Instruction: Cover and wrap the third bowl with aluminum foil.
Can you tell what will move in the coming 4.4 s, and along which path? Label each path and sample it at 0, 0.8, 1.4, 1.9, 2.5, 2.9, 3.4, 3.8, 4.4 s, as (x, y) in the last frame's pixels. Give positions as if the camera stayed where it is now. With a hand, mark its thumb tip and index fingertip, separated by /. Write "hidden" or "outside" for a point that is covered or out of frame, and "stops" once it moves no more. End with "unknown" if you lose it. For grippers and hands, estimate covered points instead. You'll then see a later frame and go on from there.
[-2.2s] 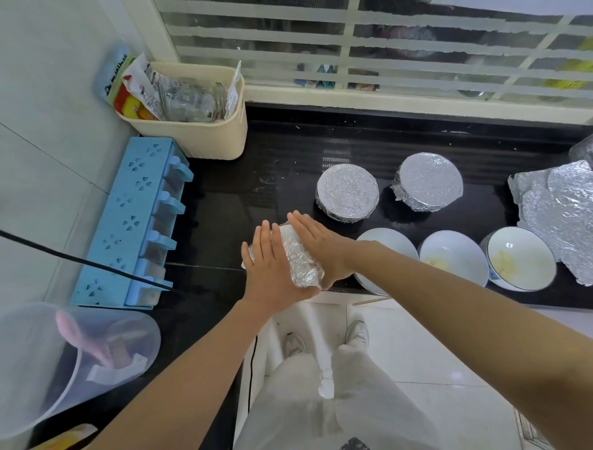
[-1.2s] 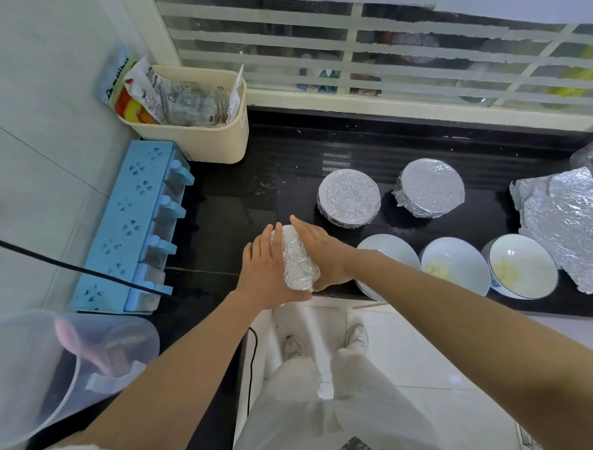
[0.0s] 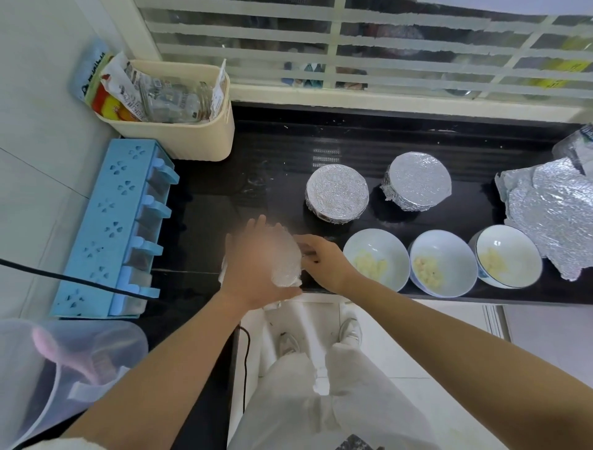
left hand: (302, 282)/(275, 226) (301, 272)/(275, 228) (307, 265)/(267, 224) (305, 271)/(263, 228) (301, 271)/(274, 229) stops
right hand: (306, 258)/(290, 239) (310, 263)/(304, 266) (301, 260)/(293, 250) (298, 246)/(288, 240) (306, 250)/(291, 238) (308, 259)/(290, 249) (306, 251)/(299, 253) (310, 266)/(291, 249) (307, 267)/(296, 264)

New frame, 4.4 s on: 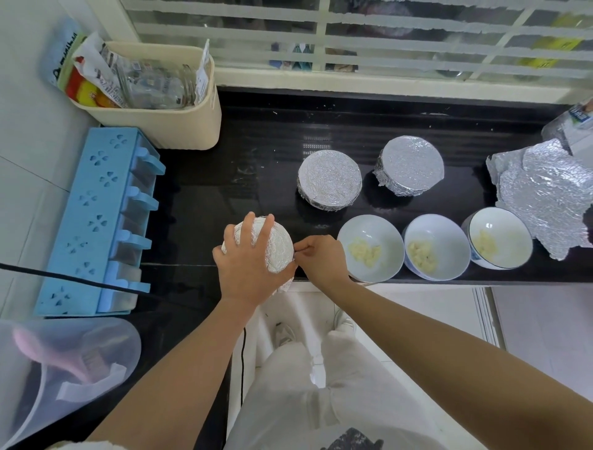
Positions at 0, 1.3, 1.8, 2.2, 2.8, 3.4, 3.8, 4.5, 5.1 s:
left hand: (293, 259)/(265, 219) (291, 263)/(262, 218) (291, 264)/(262, 218) (293, 264)/(261, 217) (292, 265)/(261, 217) (308, 259)/(255, 216) (313, 265)/(279, 216) (302, 265)/(281, 219) (303, 267)/(281, 219)
right hand: (302, 256)/(290, 253) (298, 246)/(287, 235) (300, 249)/(297, 243) (296, 258)/(293, 261) (294, 259)/(286, 258) (303, 238)/(298, 225) (303, 231)/(295, 225) (309, 255)/(305, 257) (313, 261)/(307, 270)

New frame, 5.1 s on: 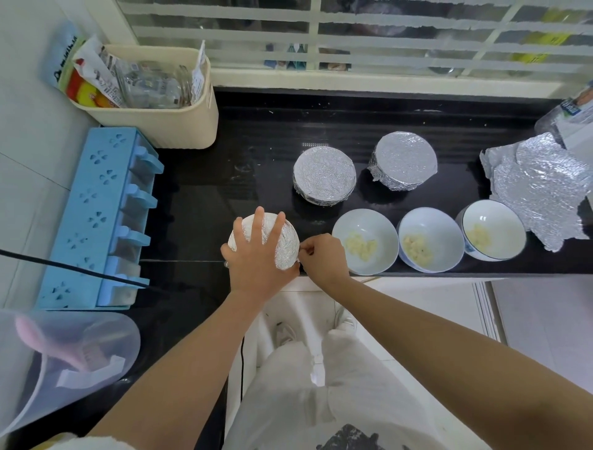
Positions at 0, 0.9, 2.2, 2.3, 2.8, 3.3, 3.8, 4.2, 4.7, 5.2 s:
left hand: (299, 261)/(277, 214) (305, 264)/(273, 218) (302, 260)/(271, 219) (302, 259)/(271, 220) (301, 260)/(263, 218) (292, 264)/(270, 221) stops
right hand: (309, 255)/(303, 264) (304, 239)/(300, 248) (299, 252)/(295, 252) (298, 253)/(293, 253) (298, 237)/(291, 242) (304, 245)/(294, 246) (305, 252)/(296, 261) (296, 257)/(287, 244) (298, 238)/(282, 230) (293, 257)/(295, 232)

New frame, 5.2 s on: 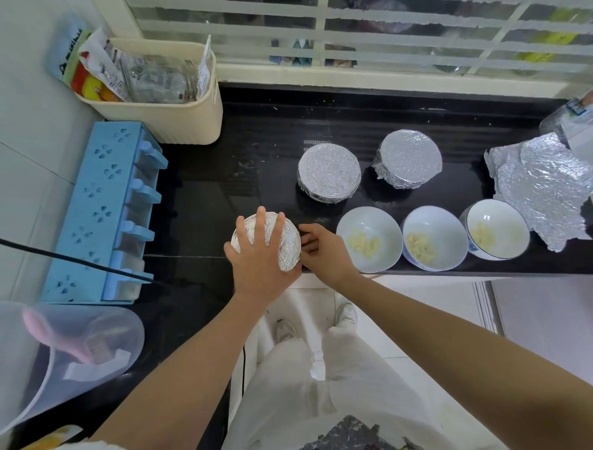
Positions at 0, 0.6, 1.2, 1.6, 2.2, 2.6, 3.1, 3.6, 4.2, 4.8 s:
right hand: (298, 254)/(299, 229) (301, 257)/(301, 252) (305, 262)/(298, 262) (300, 259)/(291, 258) (309, 233)/(298, 235) (311, 250)/(303, 251) (314, 248)/(308, 253) (306, 256)/(302, 260) (306, 240)/(301, 246) (309, 251)/(292, 240)

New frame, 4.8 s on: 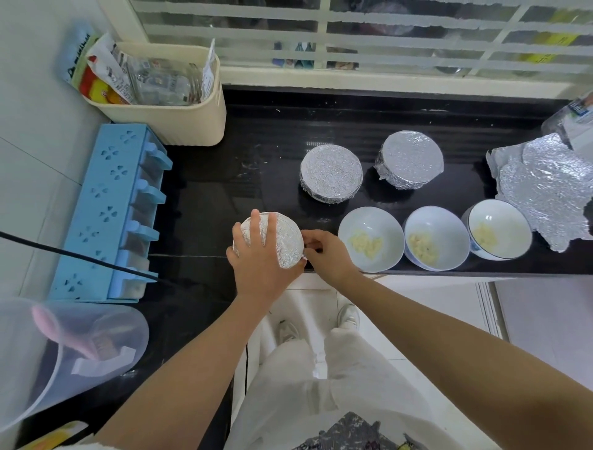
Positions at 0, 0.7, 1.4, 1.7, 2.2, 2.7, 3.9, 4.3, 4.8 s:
left hand: (303, 259)/(268, 218) (303, 262)/(270, 216) (310, 251)/(262, 210) (308, 259)/(273, 212) (303, 261)/(273, 215) (305, 258)/(272, 216) (311, 264)/(287, 205) stops
right hand: (311, 251)/(294, 239) (311, 252)/(306, 255) (311, 240)/(306, 245) (312, 236)/(309, 245) (310, 251)/(303, 241) (312, 250)/(309, 255) (306, 226)/(300, 229) (305, 225)/(299, 230) (310, 253)/(305, 243)

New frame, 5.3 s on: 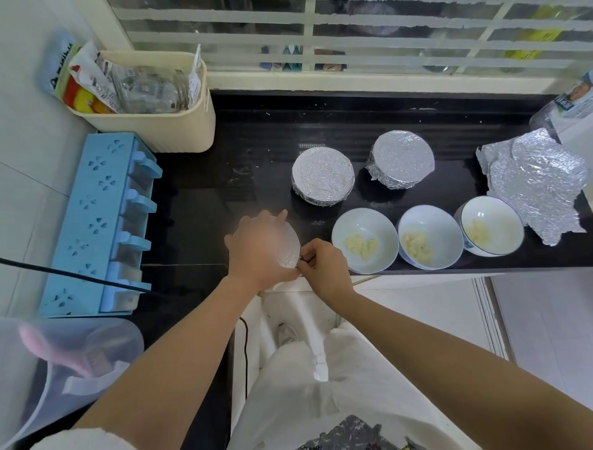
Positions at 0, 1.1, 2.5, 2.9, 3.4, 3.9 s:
left hand: (302, 268)/(282, 211) (298, 274)/(277, 209) (296, 270)/(282, 226) (297, 269)/(282, 227) (300, 271)/(282, 225) (298, 280)/(277, 213)
right hand: (302, 261)/(302, 255) (303, 260)/(299, 258) (299, 240)/(297, 226) (297, 259)/(294, 249) (292, 269)/(295, 254) (294, 264)/(295, 255)

